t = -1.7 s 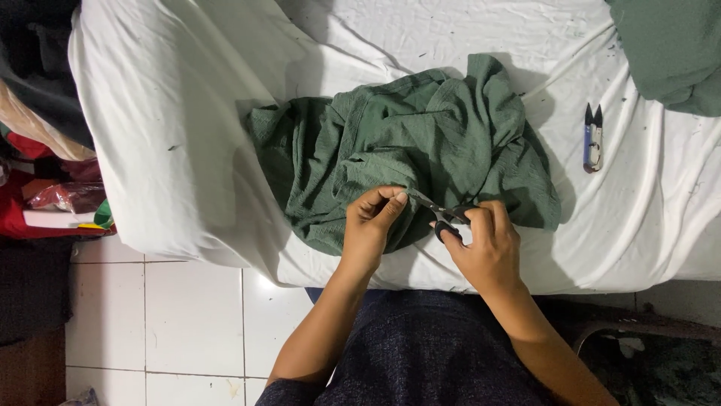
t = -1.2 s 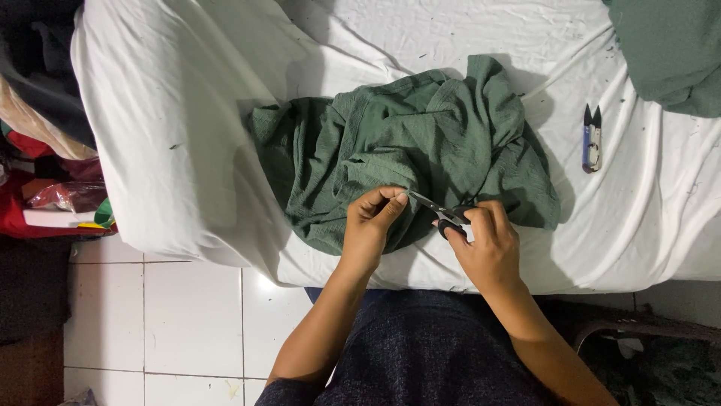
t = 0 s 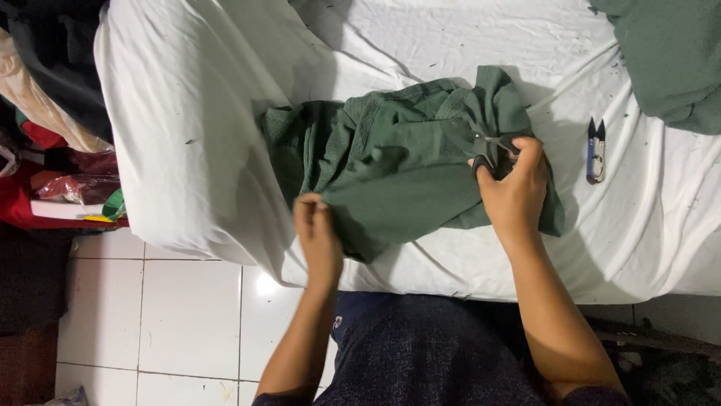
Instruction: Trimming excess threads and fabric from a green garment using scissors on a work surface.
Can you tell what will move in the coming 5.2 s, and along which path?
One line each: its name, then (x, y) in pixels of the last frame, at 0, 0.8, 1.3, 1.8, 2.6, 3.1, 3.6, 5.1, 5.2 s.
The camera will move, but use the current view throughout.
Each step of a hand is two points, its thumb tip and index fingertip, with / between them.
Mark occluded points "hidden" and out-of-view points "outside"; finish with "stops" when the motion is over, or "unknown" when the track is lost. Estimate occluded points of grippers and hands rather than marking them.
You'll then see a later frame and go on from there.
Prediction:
black-handled scissors: (491, 147) (542, 49) (551, 164) (504, 207) (474, 171) (512, 134) (487, 211) (448, 173) (476, 187)
green crinkled shirt: (406, 167) (419, 131) (408, 176) (408, 181) (403, 179) (408, 136) (408, 181) (417, 179) (416, 177)
left hand: (324, 209)/(324, 202) (323, 112)/(312, 95) (299, 194)/(275, 172) (334, 205)/(336, 203) (360, 199)/(345, 159) (343, 159)/(324, 139) (369, 240)/(357, 192) (380, 210)/(382, 196) (377, 215)/(380, 212)
right hand: (474, 162)/(514, 147) (518, 69)/(564, 43) (526, 181)/(571, 167) (495, 220)/(521, 198) (479, 188)/(495, 155) (490, 142)/(532, 109) (475, 220)/(500, 196) (452, 174)/(472, 158) (464, 185)/(486, 175)

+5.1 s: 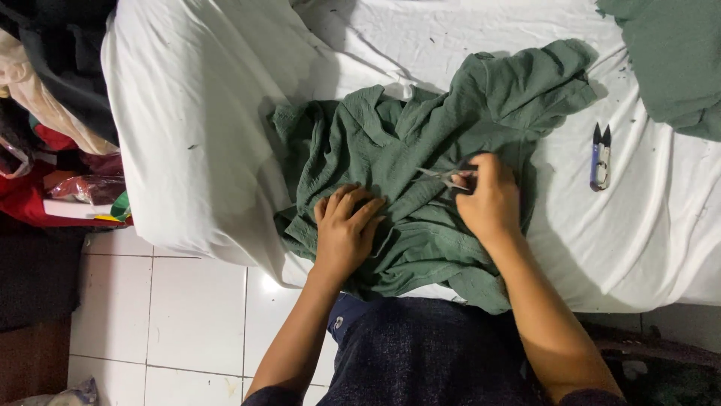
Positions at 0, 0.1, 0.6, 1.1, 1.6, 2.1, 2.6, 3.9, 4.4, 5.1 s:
black-handled scissors: (448, 177) (476, 191) (483, 219) (440, 163) (457, 167) (425, 190) (428, 171) (399, 149) (414, 160) (399, 186)
green crinkled shirt: (417, 183) (415, 181) (417, 195) (414, 194) (410, 196) (410, 197) (402, 195) (394, 200) (394, 203) (408, 188)
left hand: (379, 214)/(380, 200) (375, 219)/(379, 216) (365, 216)/(363, 212) (380, 172)/(375, 166) (351, 187)/(351, 192) (346, 213)/(345, 219) (353, 166)/(355, 168) (353, 166)/(355, 166) (366, 171)/(366, 154) (353, 165)/(355, 167)
right hand: (453, 177)/(473, 162) (464, 190)/(486, 179) (462, 223)/(488, 194) (427, 180)/(452, 155) (436, 179)/(462, 164) (422, 201)/(439, 179) (421, 179)/(441, 158) (387, 154)/(405, 144) (395, 184)/(427, 131) (396, 200)/(410, 209)

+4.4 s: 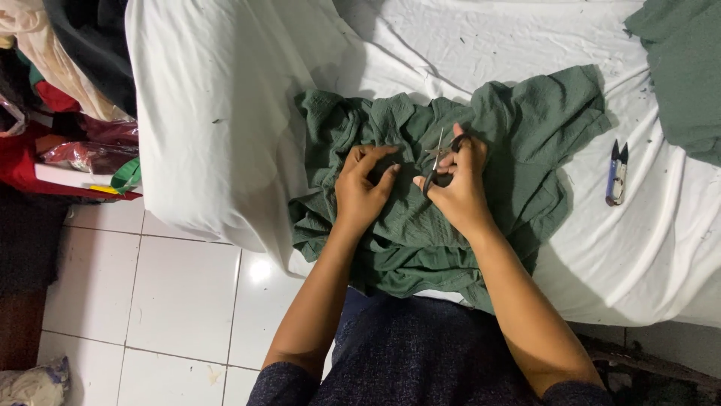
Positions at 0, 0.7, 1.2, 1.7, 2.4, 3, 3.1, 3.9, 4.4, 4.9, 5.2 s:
black-handled scissors: (438, 158) (422, 183) (415, 183) (411, 177) (407, 176) (406, 178) (405, 178) (410, 173) (438, 135) (444, 133) (452, 131)
green crinkled shirt: (415, 200) (430, 186) (428, 191) (429, 190) (430, 190) (428, 190) stops
left hand: (391, 164)/(394, 147) (376, 157)/(378, 159) (374, 158)/(376, 159) (376, 158)/(377, 161) (376, 159)/(377, 161) (375, 160)/(376, 162) (375, 160)/(376, 163) (373, 164)/(375, 167) (360, 272)/(358, 293) (404, 157)/(389, 139) (387, 158)/(386, 147)
right hand: (416, 181)/(455, 130) (419, 196)/(431, 207) (414, 192)/(434, 211) (411, 187)/(433, 208) (408, 179)/(430, 204) (405, 182)/(426, 209) (405, 183)/(426, 210) (411, 182)/(427, 203) (420, 162)/(442, 142) (420, 152)/(441, 133) (428, 146)/(453, 130)

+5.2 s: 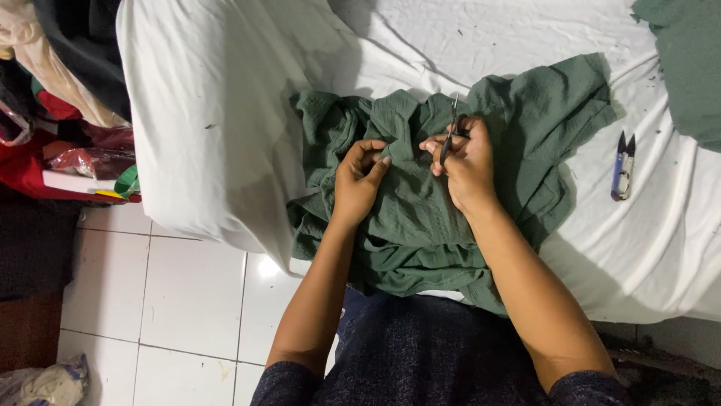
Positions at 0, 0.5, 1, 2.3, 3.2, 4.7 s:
black-handled scissors: (451, 127) (417, 152) (477, 116) (561, 168) (568, 203) (589, 185)
green crinkled shirt: (422, 192) (421, 194) (436, 190) (427, 198) (430, 201) (436, 197)
left hand: (385, 157)/(384, 145) (382, 162)/(383, 149) (378, 166)/(383, 142) (343, 216)/(335, 175) (376, 188)/(376, 172) (418, 243)/(406, 201)
right hand: (426, 144)/(451, 126) (412, 154)/(434, 137) (468, 134)/(498, 111) (535, 187)/(574, 155) (540, 216)/(580, 193) (555, 185)/(606, 179)

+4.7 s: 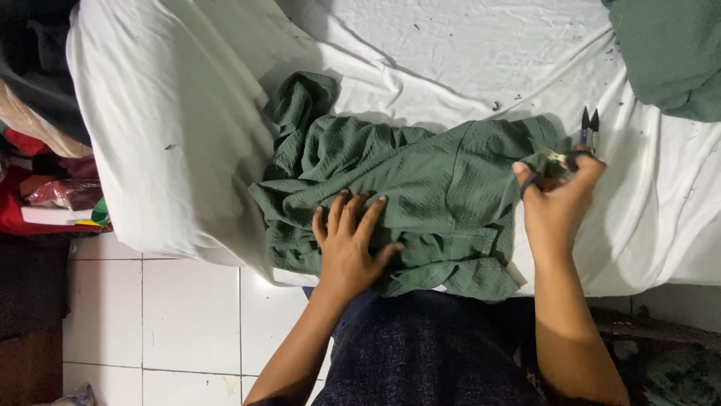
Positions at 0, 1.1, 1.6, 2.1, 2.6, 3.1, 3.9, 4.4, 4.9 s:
black-handled scissors: (552, 164) (397, 176) (470, 162) (526, 251) (390, 209) (438, 212) (480, 174) (507, 163) (510, 195)
green crinkled shirt: (406, 192) (384, 191) (384, 188) (390, 190) (383, 184) (384, 186) (389, 176) (376, 128) (366, 169)
left hand: (393, 240)/(376, 199) (363, 221)/(345, 231) (365, 220)/(346, 221) (369, 203)/(373, 204) (359, 308)/(343, 311) (364, 237)/(350, 203) (347, 196)/(342, 174) (325, 172)/(315, 147) (316, 235)/(325, 208)
right hand: (520, 168)/(567, 157) (398, 188)/(411, 166) (433, 173)/(464, 159) (495, 279)/(497, 245) (390, 215)/(400, 196) (405, 215)/(434, 195) (482, 179)/(494, 158) (506, 155)/(515, 152) (485, 201)/(516, 187)

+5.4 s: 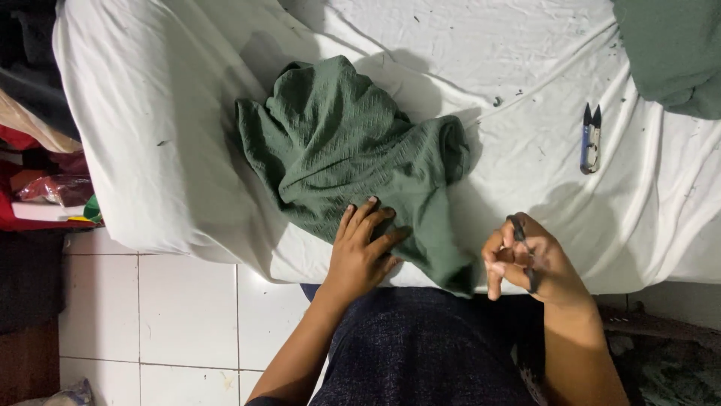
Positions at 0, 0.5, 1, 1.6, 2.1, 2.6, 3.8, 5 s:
black-handled scissors: (526, 250) (454, 211) (464, 176) (564, 194) (527, 227) (686, 375) outside (561, 201)
green crinkled shirt: (366, 167) (356, 175) (390, 177) (452, 185) hidden hidden hidden hidden
green crinkled shirt: hidden hidden hidden hidden hidden hidden (680, 245) (419, 169)
left hand: (405, 253)/(401, 231) (412, 280)/(414, 267) (328, 183)/(314, 159) (325, 217)/(341, 182) (442, 266)/(451, 230) (470, 257)/(483, 248) (509, 334)/(522, 234) (389, 207)/(369, 156)
right hand: (494, 262)/(508, 239) (439, 216)/(461, 195) (426, 197)/(479, 145) (527, 202)/(525, 149) (505, 234)/(547, 208) (663, 369)/(697, 391) outside (524, 196)/(558, 175)

